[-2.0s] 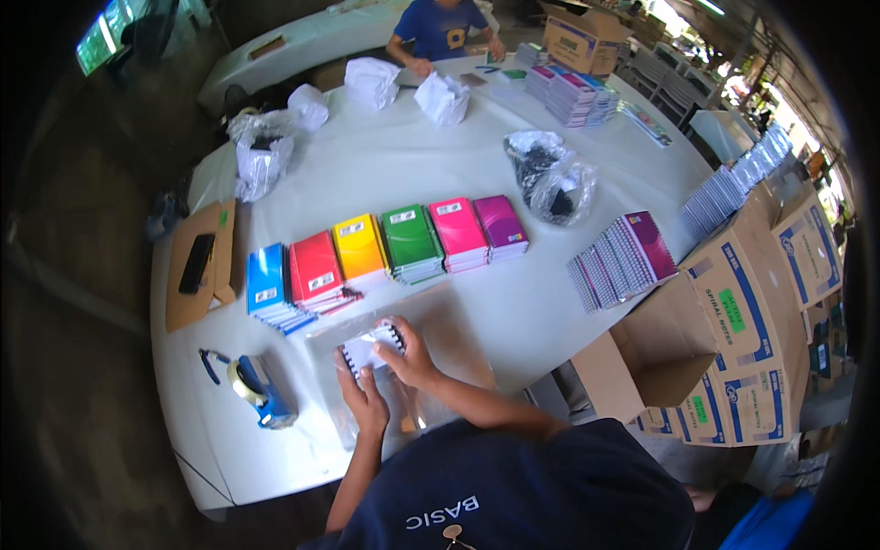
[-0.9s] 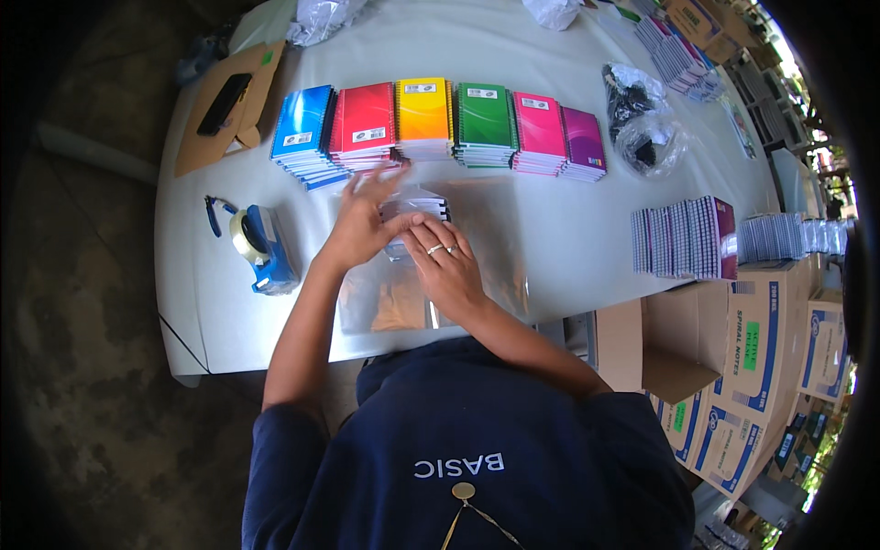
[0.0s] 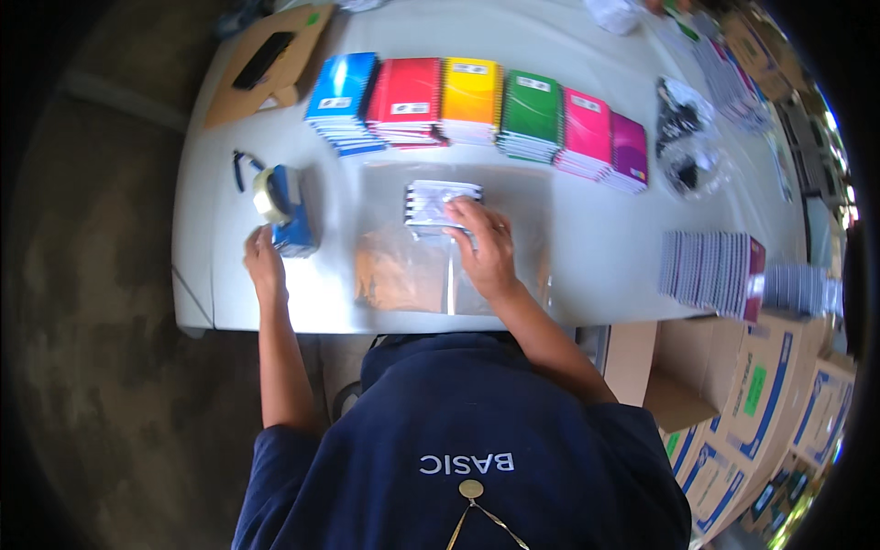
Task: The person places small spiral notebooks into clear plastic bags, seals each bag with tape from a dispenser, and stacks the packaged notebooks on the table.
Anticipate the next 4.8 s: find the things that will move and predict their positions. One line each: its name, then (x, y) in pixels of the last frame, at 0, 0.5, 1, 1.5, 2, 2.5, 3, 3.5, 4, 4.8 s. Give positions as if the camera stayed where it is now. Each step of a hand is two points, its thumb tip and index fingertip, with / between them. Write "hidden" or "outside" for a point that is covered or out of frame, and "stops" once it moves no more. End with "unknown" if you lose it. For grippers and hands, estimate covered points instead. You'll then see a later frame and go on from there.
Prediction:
plastic-wrapped notebook pack with purple cover: (441, 209) (438, 213) (442, 217) (439, 203) (637, 310) (783, 298) (769, 286) stops
bunch of assorted colored spiral notebooks: hidden hidden hidden hidden hidden hidden hidden hidden (637, 151) (655, 168)
left hand: (265, 224)/(265, 223) (290, 273)/(297, 273) (445, 229)/(441, 260) (414, 240)/(390, 209) (560, 282)/(608, 250) (735, 270)/(765, 250) (752, 224)/(742, 231) (677, 200)/(670, 189) (633, 206)/(647, 176) (661, 159)/(667, 147)
right hand: (449, 228)/(458, 202) (455, 227)/(460, 206) (456, 237)/(454, 208) (434, 228)/(436, 182) (618, 338)/(655, 294) (738, 327)/(768, 318) (756, 317)/(752, 297) (756, 391)/(767, 366) outside (667, 292)/(696, 250)

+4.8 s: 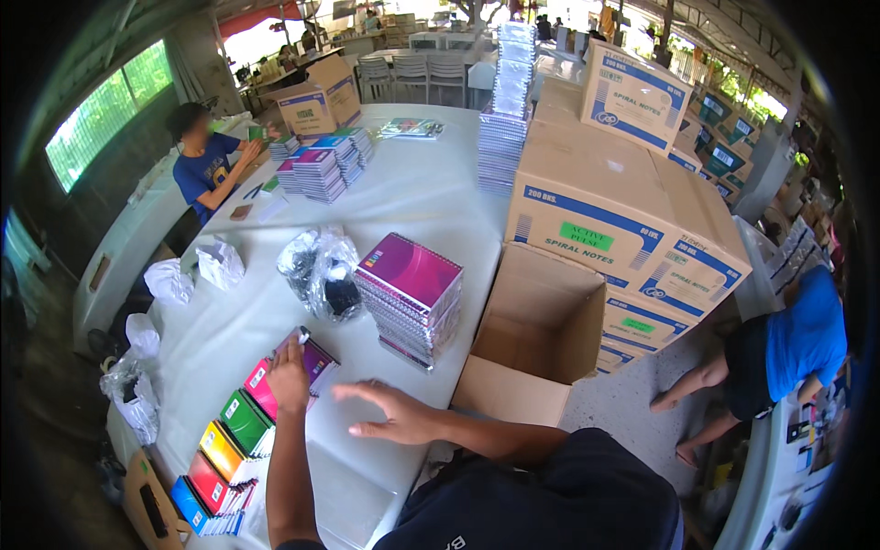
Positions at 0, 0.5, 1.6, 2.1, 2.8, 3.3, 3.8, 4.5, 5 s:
bunch of assorted colored spiral notebooks: (305, 355) (384, 417) (366, 413) (364, 413) (349, 429) (356, 432) (333, 439) (341, 448) (350, 452)
left hand: (299, 348)/(292, 336) (296, 400)/(261, 378) (325, 407)/(312, 390) (336, 430)/(321, 407) (277, 432)/(257, 416) (270, 446)/(261, 429) (350, 470)/(339, 454) (346, 473)/(315, 456) (366, 464)/(334, 449)
right hand: (353, 436)/(337, 385) (387, 404)/(374, 407) (365, 399)/(354, 401) (363, 401)/(352, 404) (348, 418)/(338, 418) (357, 422)/(345, 424) (336, 430)/(328, 429) (344, 444)/(332, 427) (357, 468)/(346, 435)

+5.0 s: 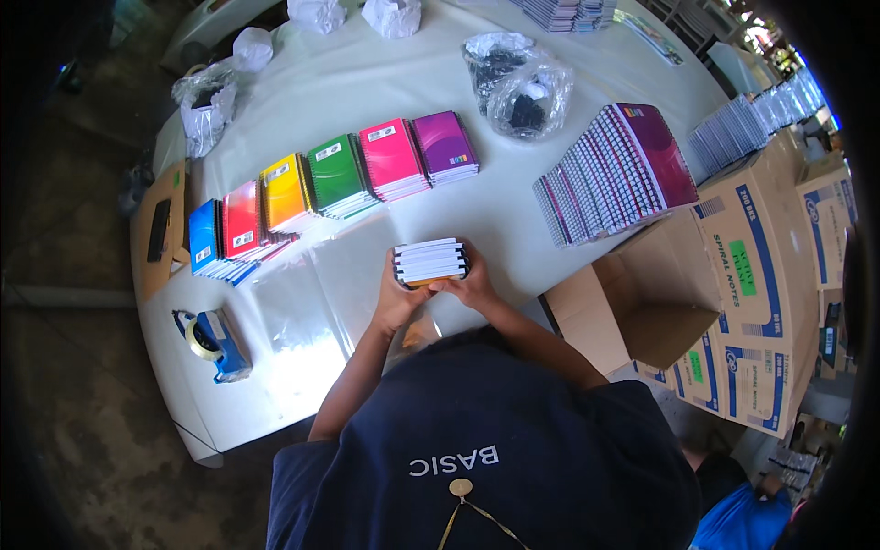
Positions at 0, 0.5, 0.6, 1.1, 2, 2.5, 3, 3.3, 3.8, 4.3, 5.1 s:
bunch of assorted colored spiral notebooks: (430, 264) (427, 263) (433, 266) (421, 281) (410, 307) (352, 319) (365, 301) (325, 304) (331, 300) (325, 306) (324, 307)
left hand: (438, 287)/(414, 249) (437, 285)/(426, 256) (416, 276)/(403, 255) (345, 276)/(352, 270) (364, 290)/(369, 271) (371, 337)/(331, 300) (377, 324)/(360, 296) (336, 318)/(331, 301) (332, 304)/(321, 321) (309, 307)/(295, 283) (302, 326)/(287, 311)
right hand: (428, 286)/(440, 244) (436, 280)/(435, 240) (439, 266)/(432, 238) (441, 249)/(412, 265) (413, 279)/(392, 272) (361, 341)/(355, 283) (369, 328)/(371, 272) (325, 310)/(344, 297) (327, 291)/(368, 303) (343, 296)/(350, 263) (404, 285)/(402, 267)

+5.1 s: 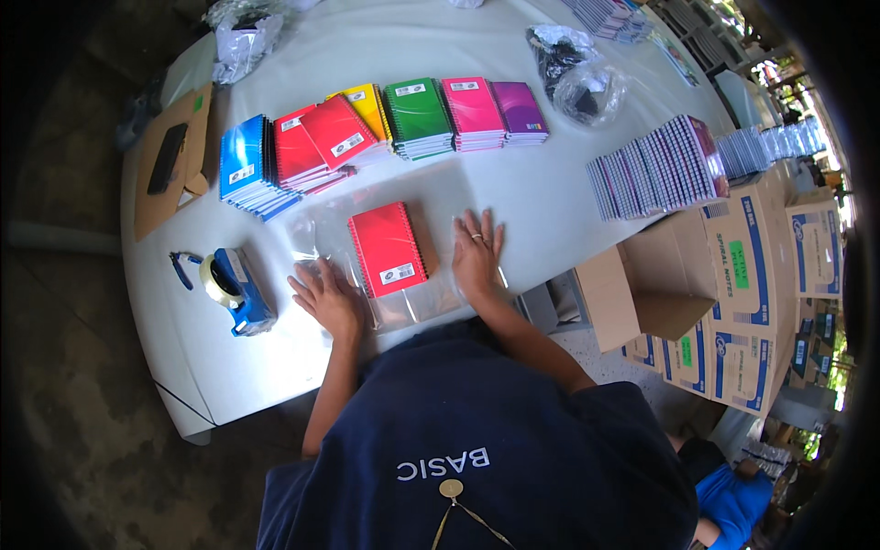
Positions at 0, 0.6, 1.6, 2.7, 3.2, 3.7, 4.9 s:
left hand: (339, 276)/(322, 258) (338, 272)/(320, 256) (316, 263)/(323, 267) (322, 267)/(313, 265) (344, 256)/(330, 258) (343, 261)/(312, 245) (351, 262)/(320, 247)
right hand: (458, 241)/(459, 222) (469, 231)/(470, 213) (456, 224)/(459, 226) (412, 228)/(421, 209) (413, 232)/(422, 205) (451, 205)/(422, 200) (452, 210)/(429, 202)

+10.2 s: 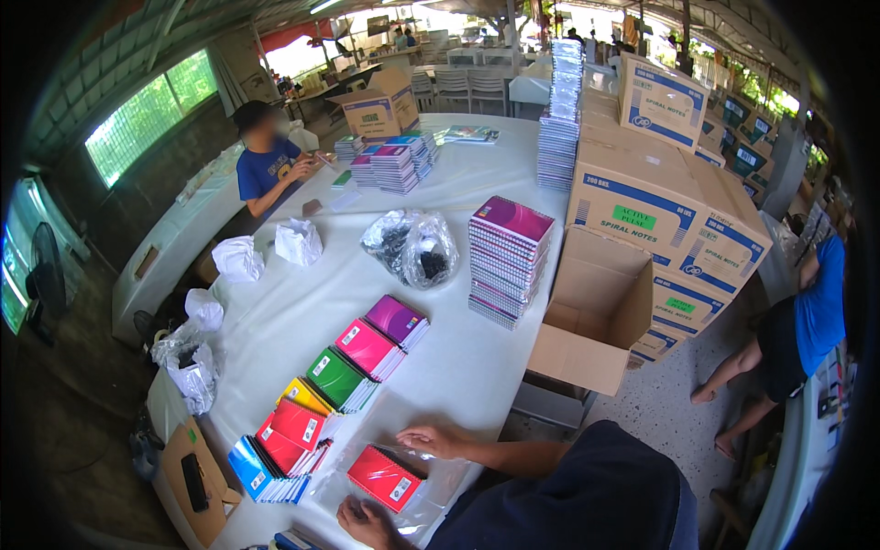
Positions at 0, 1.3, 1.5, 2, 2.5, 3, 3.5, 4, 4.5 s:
clear plastic wrapping sheet: (390, 481) (395, 480) (396, 483) (410, 485) (402, 476) (393, 480) stops
left hand: (368, 498)/(351, 500) (368, 502)/(351, 498) (371, 506)/(343, 501) (402, 524)/(374, 530) (365, 517)/(379, 521) (372, 508)/(379, 516) (383, 492)/(385, 498) (399, 478)/(394, 478) (379, 480)/(359, 467)
right hand: (405, 442)/(395, 438) (430, 465)/(412, 441) (453, 480)/(429, 450) (474, 469)/(455, 446) (415, 436)/(413, 438) (406, 448)/(419, 446) (398, 472)/(411, 471) (398, 478)/(411, 479) (391, 481)/(396, 476)

